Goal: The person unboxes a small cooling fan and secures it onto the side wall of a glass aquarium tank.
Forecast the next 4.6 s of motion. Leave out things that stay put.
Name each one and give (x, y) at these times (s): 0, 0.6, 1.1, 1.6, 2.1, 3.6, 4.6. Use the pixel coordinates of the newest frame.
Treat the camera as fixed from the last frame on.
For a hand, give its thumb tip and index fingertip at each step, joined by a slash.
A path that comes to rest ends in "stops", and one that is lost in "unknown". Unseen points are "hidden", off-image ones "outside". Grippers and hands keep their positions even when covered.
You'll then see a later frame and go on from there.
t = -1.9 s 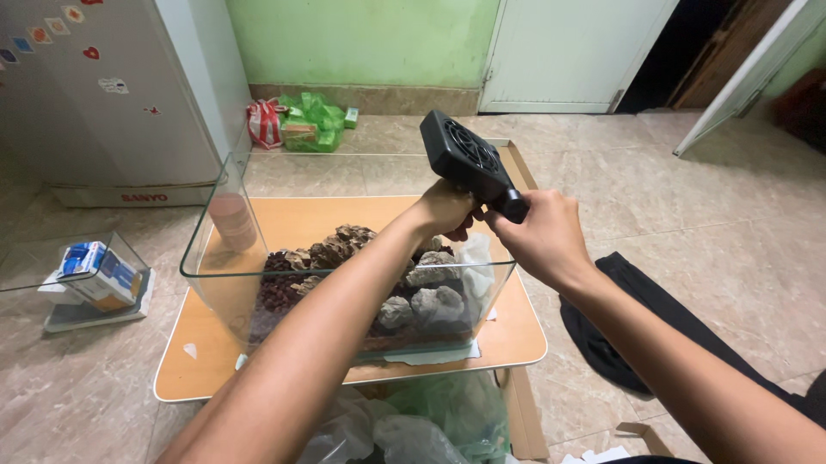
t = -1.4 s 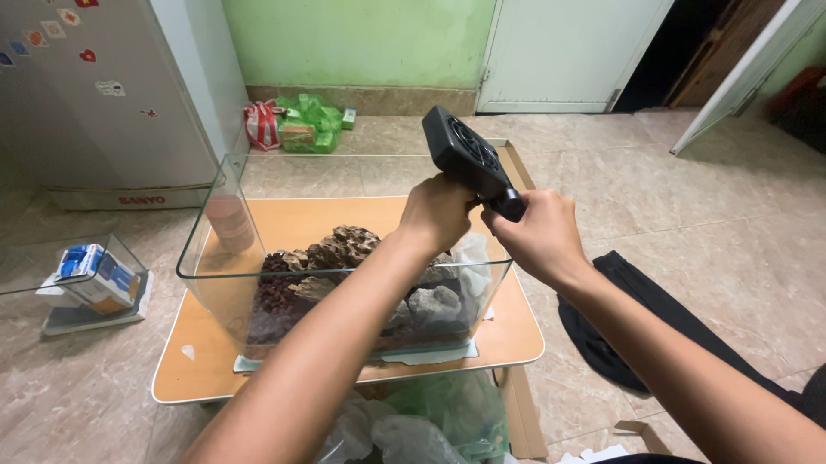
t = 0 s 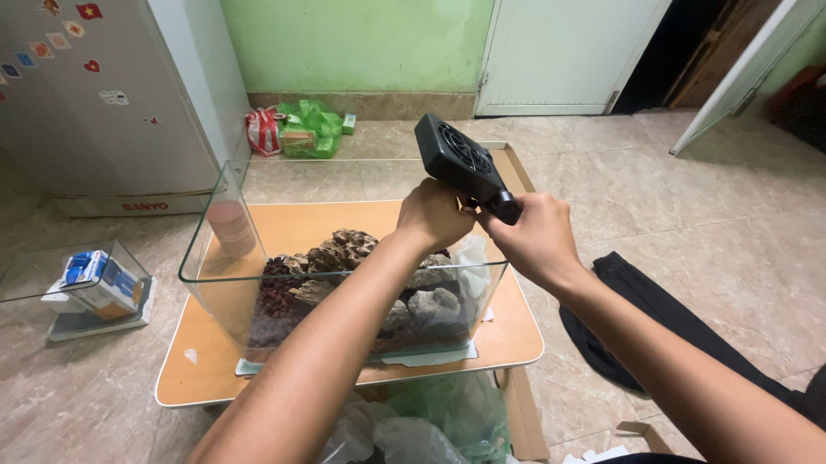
black clip-on cooling fan: (463, 164) (464, 161) (461, 157) (414, 126) (420, 137) (434, 135) (430, 131)
left hand: (465, 207)/(466, 213) (466, 204)/(460, 213) (465, 194)/(471, 218) (399, 152)/(408, 154) (394, 153)/(394, 129) (394, 156)/(396, 138) (402, 156)/(390, 144)
right hand: (492, 217)/(501, 234) (490, 219)/(497, 234) (485, 208)/(496, 224) (444, 145)/(434, 119) (430, 156)/(427, 127) (421, 171)/(415, 177) (418, 164)/(418, 187)

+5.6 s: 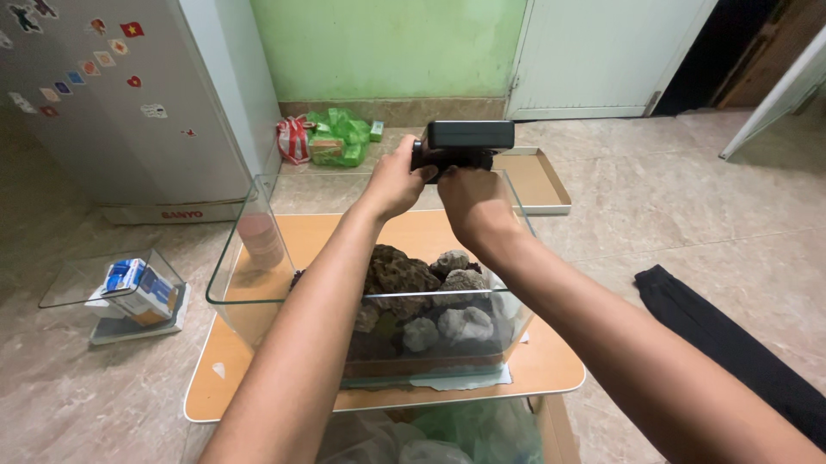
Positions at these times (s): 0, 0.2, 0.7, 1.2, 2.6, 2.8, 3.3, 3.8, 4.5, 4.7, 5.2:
right hand: (458, 192)/(462, 202) (456, 186)/(457, 200) (454, 189)/(455, 200) (442, 187)/(451, 204) (451, 190)/(456, 201) (446, 178)/(453, 195) (450, 186)/(451, 200) (432, 176)/(449, 197) (445, 185)/(447, 190) stops

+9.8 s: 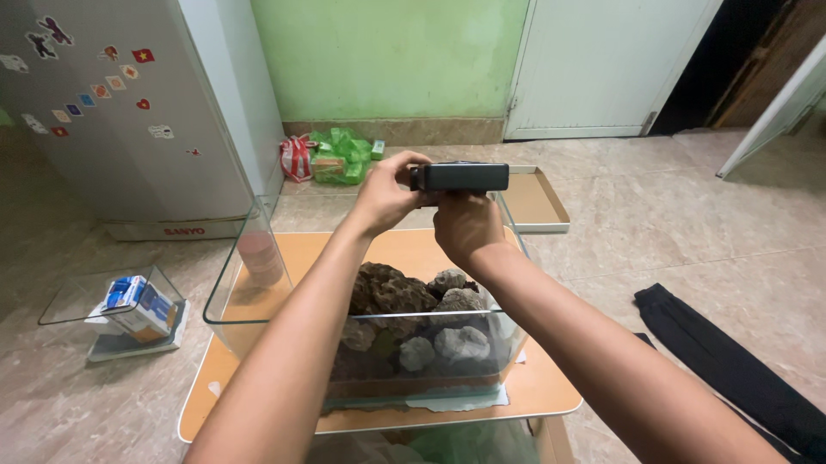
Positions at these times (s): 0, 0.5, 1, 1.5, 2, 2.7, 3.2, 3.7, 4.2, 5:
left hand: (437, 196)/(435, 163) (444, 195)/(436, 164) (449, 186)/(436, 166) (453, 191)/(441, 163) (458, 191)/(443, 157) (437, 201)/(425, 176) (437, 191)/(427, 170) (437, 204)/(425, 178) (431, 201)/(424, 178) (445, 192)/(434, 169)
right hand: (446, 213)/(446, 215) (452, 219)/(451, 226) (439, 196)/(437, 221) (449, 196)/(448, 222) (452, 213)/(466, 223) (489, 200)/(480, 157) (492, 180)/(478, 142) (490, 193)/(479, 156) (491, 191)/(481, 149) (489, 221)/(502, 224)

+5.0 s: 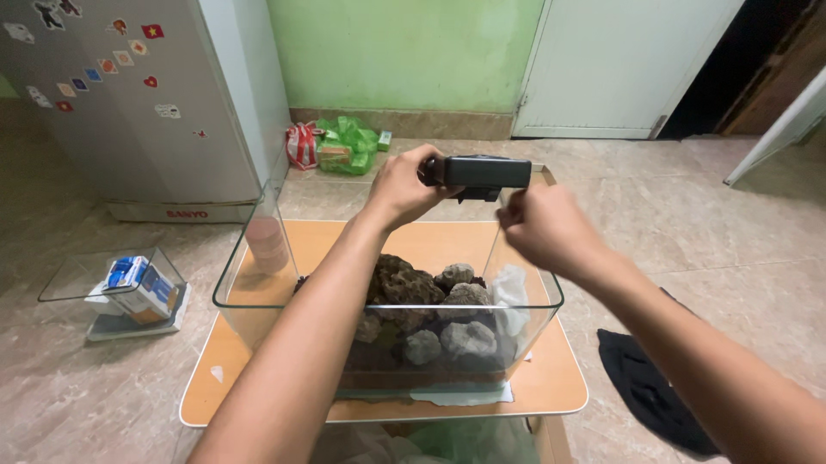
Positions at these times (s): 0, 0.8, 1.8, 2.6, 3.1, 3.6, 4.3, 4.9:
left hand: (459, 189)/(448, 164) (477, 180)/(446, 164) (467, 189)/(442, 171) (449, 194)/(440, 168) (445, 194)/(437, 173) (438, 191)/(439, 173) (439, 195)/(435, 172) (449, 200)/(435, 172)
right hand: (501, 220)/(514, 224) (461, 193)/(453, 214) (460, 246)/(464, 252) (507, 172)/(493, 154) (498, 195)/(489, 166) (496, 205)/(490, 174) (506, 197)/(492, 165) (514, 189)/(499, 152)

